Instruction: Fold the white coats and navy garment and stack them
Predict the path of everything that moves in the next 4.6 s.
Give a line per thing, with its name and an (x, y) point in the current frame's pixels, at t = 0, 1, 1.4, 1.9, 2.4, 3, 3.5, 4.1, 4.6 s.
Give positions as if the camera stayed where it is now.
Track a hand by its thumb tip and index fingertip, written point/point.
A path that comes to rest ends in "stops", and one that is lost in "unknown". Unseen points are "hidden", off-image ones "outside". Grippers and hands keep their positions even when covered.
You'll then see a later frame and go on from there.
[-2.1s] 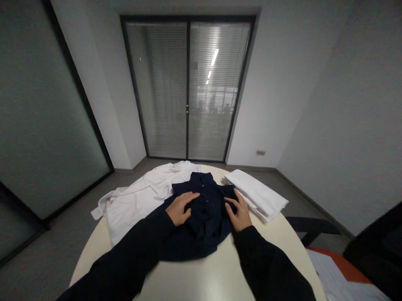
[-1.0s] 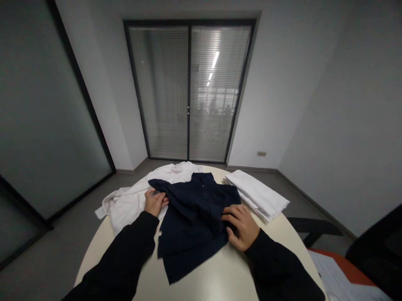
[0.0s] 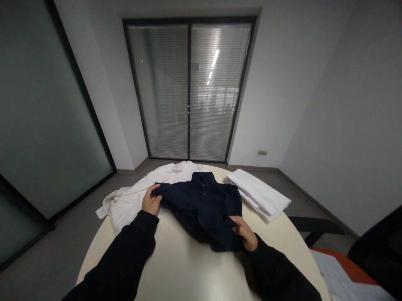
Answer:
navy button-up garment: (201, 211) (203, 234) (200, 236) (200, 236) (202, 236) (202, 234) (200, 224) (200, 223) (196, 229)
left hand: (161, 196)/(160, 186) (192, 252)/(196, 244) outside outside outside (176, 186)/(176, 180) (169, 170)/(173, 169) (173, 173)/(173, 166) (163, 177)/(163, 173)
right hand: (232, 228)/(222, 225) (243, 209)/(239, 208) (234, 212)/(237, 222) (233, 212)/(237, 205) (241, 214)/(232, 199) (238, 213)/(230, 199) (237, 195)/(226, 181) (235, 197)/(228, 187) (224, 208)/(220, 188)

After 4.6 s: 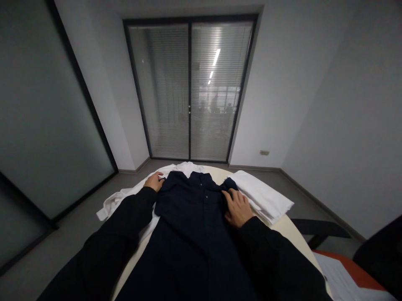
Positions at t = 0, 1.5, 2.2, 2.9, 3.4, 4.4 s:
navy button-up garment: (196, 234) (196, 244) (196, 242) (198, 241) (199, 243) (199, 232)
left hand: (163, 180)/(163, 176) (169, 196)/(171, 191) (168, 192)/(169, 186) (172, 194)/(175, 185) (184, 209)/(191, 191) (180, 184)/(180, 176)
right hand: (224, 212)/(221, 191) (229, 218)/(227, 197) (223, 219)/(218, 203) (237, 215)/(235, 203) (231, 218)/(226, 201) (224, 191)/(223, 184)

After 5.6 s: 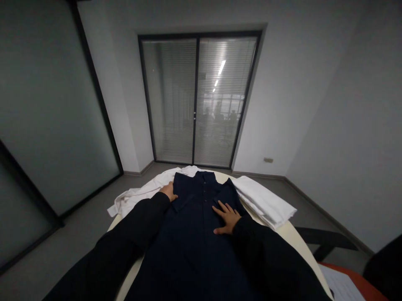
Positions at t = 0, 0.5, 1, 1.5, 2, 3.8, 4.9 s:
navy button-up garment: (200, 235) (205, 238) (203, 240) (206, 243) (214, 243) (218, 243) (217, 239)
left hand: (177, 197)/(174, 184) (194, 205)/(197, 190) (176, 242)/(178, 229) (191, 236)/(198, 226) (190, 229)/(197, 219) (203, 240)/(206, 222) (220, 244)/(221, 223)
right hand: (214, 236)/(213, 207) (212, 251)/(207, 218) (212, 251)/(207, 218) (213, 250)/(209, 226) outside unknown

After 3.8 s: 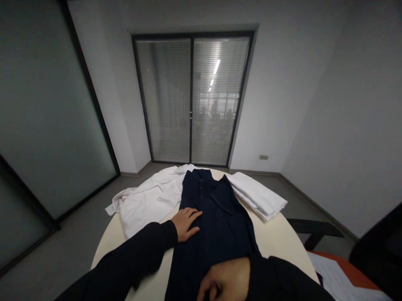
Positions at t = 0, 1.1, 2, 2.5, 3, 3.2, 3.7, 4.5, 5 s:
navy button-up garment: (212, 232) (211, 228) (206, 224) (207, 229) (207, 232) (208, 233) (206, 231) (205, 228) (205, 220)
left hand: (198, 230)/(202, 214) (214, 233)/(216, 215) (216, 203)/(217, 200) (214, 211)/(213, 197) (212, 212)/(215, 194) (215, 212)/(218, 201) outside (233, 298)/(226, 296) (217, 235)/(221, 216)

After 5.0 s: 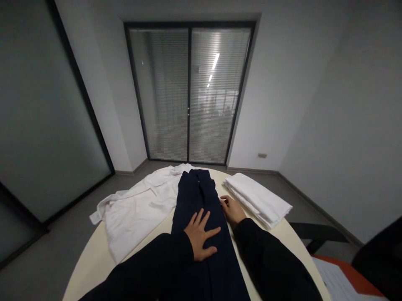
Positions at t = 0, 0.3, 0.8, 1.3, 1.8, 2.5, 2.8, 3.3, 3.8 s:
navy button-up garment: (202, 234) (201, 224) (199, 221) (198, 218) (199, 226) (202, 240) stops
right hand: (221, 201)/(220, 199) (218, 188)/(218, 186) (215, 179)/(214, 177) (212, 180)/(212, 174) (202, 195)/(203, 187) (212, 219)/(208, 205) (212, 226)/(209, 211) (212, 227)/(210, 211) unknown

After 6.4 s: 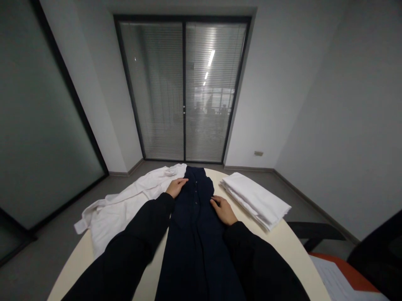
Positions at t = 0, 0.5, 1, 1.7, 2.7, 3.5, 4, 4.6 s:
navy button-up garment: (196, 232) (196, 228) (194, 229) (194, 248) (195, 266) (195, 270) (196, 258) (197, 272)
left hand: (186, 180)/(189, 180) (186, 185)/(188, 184) (185, 192)/(182, 181) (181, 194)/(172, 179) (175, 223)/(172, 214) (178, 236)/(176, 222) (189, 215)/(186, 202) (171, 216)/(180, 212)
right hand: (211, 200)/(210, 197) (209, 191)/(209, 183) (207, 187)/(205, 181) (208, 193)/(208, 188) (217, 236)/(216, 216) (212, 253)/(214, 239) (212, 228)/(216, 220) (221, 246)/(224, 231)

